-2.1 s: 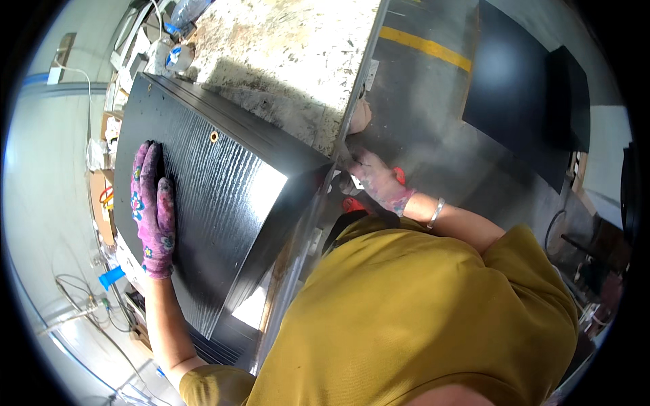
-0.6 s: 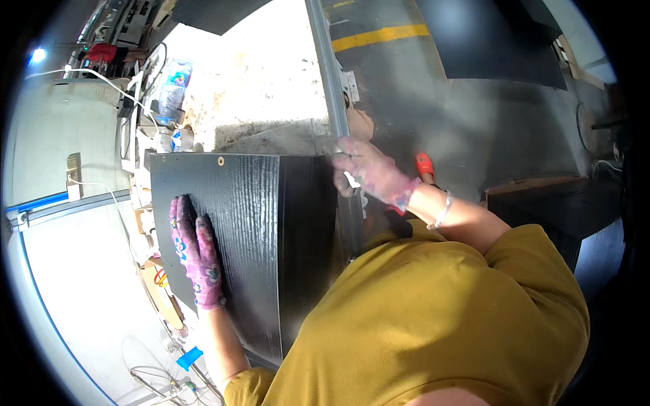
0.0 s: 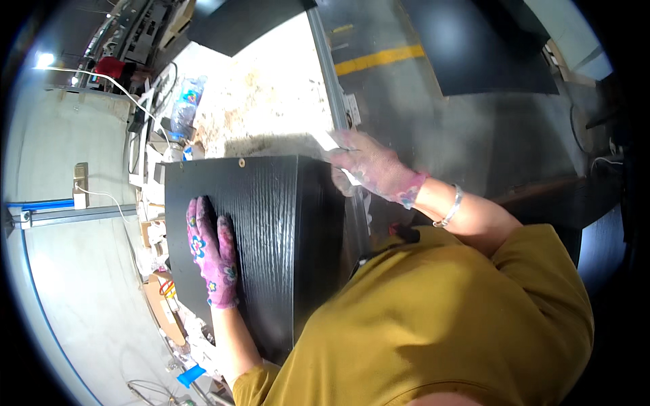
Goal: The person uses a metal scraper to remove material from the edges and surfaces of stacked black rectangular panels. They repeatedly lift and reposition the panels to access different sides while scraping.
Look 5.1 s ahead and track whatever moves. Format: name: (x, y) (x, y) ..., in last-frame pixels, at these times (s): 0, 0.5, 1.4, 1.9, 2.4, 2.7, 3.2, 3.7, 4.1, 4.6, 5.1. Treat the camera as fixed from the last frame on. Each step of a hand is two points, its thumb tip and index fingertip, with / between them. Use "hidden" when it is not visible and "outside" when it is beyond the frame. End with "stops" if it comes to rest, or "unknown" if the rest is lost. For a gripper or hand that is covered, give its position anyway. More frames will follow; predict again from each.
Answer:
metal scraper: (333, 151) (285, 176) (313, 157) (349, 175) (326, 150) (340, 170) (307, 148) (308, 149) (326, 156) (352, 169) (329, 170)
left hand: (221, 223)/(202, 202) (223, 219)/(202, 199) (246, 164)/(240, 140) (245, 159)/(242, 143) (246, 162)/(243, 145) (244, 161)/(242, 147) (243, 163)/(241, 147) (240, 162)/(240, 147) (242, 161)/(242, 146) (239, 164)/(239, 147) (238, 165)/(237, 147)
right hand: (322, 160)/(314, 154) (315, 162)/(303, 161) (314, 158)/(313, 169) (335, 158)/(335, 164) (329, 154)/(329, 163) (331, 163)/(332, 165) (309, 155)/(315, 169) (314, 156)/(317, 166) (331, 167)/(332, 171) (351, 182)/(344, 174) (348, 175)/(342, 171)

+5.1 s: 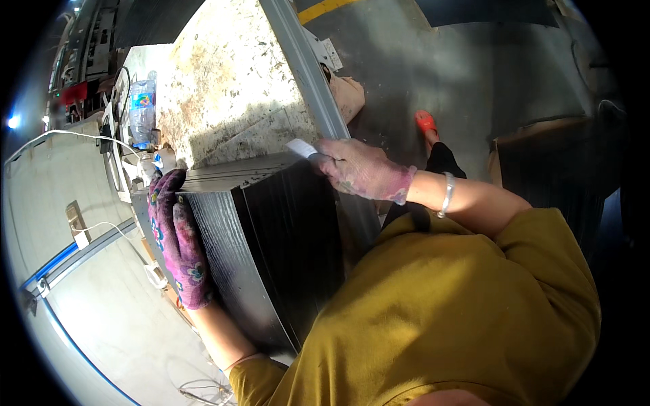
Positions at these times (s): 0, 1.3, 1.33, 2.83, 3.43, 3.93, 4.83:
metal scraper: (306, 151) (302, 165) (314, 150) (260, 163) (263, 146) (265, 152) (252, 159)
left hand: (181, 205)/(177, 176) (178, 205)/(176, 177) (177, 205)/(175, 177) (187, 197)/(185, 178) (185, 201)/(183, 181) (155, 204)/(135, 178) (140, 208)/(147, 206)
right hand: (330, 154)/(323, 149) (316, 170)/(317, 167) (314, 170)/(313, 167) (261, 172)/(260, 172) (277, 176)/(262, 146) (285, 171)/(264, 160) (272, 189)/(255, 174)

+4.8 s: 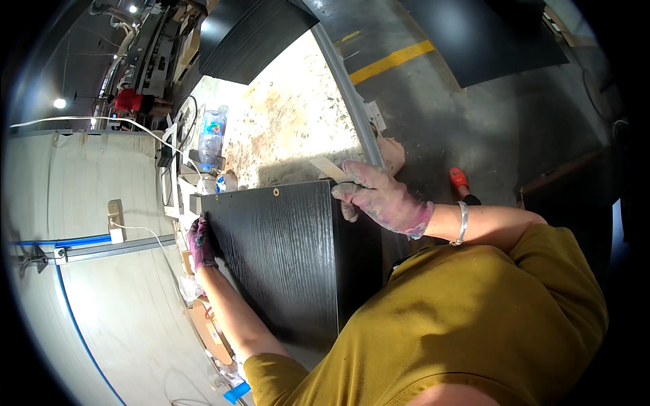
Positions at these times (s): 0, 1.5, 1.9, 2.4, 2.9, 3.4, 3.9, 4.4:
metal scraper: (332, 171) (341, 171) (332, 174) (330, 176) (340, 166) (359, 169) (341, 180) (339, 181)
left hand: (201, 213)/(206, 214) (333, 198)/(321, 175) (234, 318)/(220, 303) (350, 364)/(343, 354) (338, 393)/(334, 389) (333, 201)/(317, 176) (303, 190)/(293, 175) (303, 188)/(297, 180)
right hand: (344, 192)/(332, 182) (349, 191)/(338, 173) (340, 188)/(332, 181) (350, 197)/(334, 180) (343, 179)/(337, 178) (364, 176)/(349, 165) (346, 184)/(348, 197) (342, 185)/(345, 195)

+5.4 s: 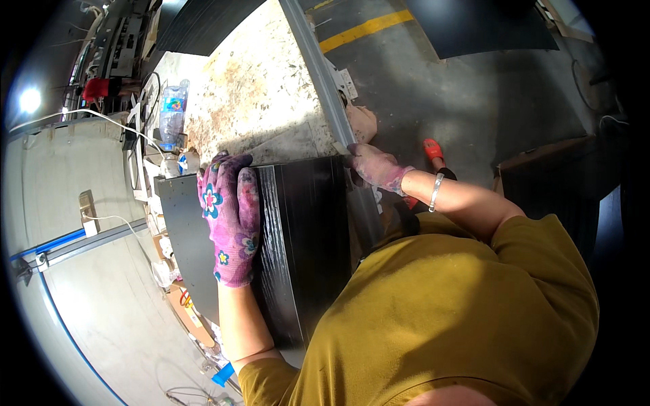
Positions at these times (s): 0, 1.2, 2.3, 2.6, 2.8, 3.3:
metal scraper: (345, 152) (349, 110) (338, 160) (331, 142) (291, 161) (361, 165)
left hand: (246, 175)/(246, 160) (246, 173)/(247, 159) (234, 184)/(236, 171) (238, 181)/(240, 167) (240, 180)/(241, 165) (243, 177)/(246, 161)
right hand: (347, 166)/(344, 162) (348, 119)/(342, 123) (344, 174)/(344, 174) (342, 164)/(340, 163) (310, 180)/(315, 183) (361, 175)/(354, 173)

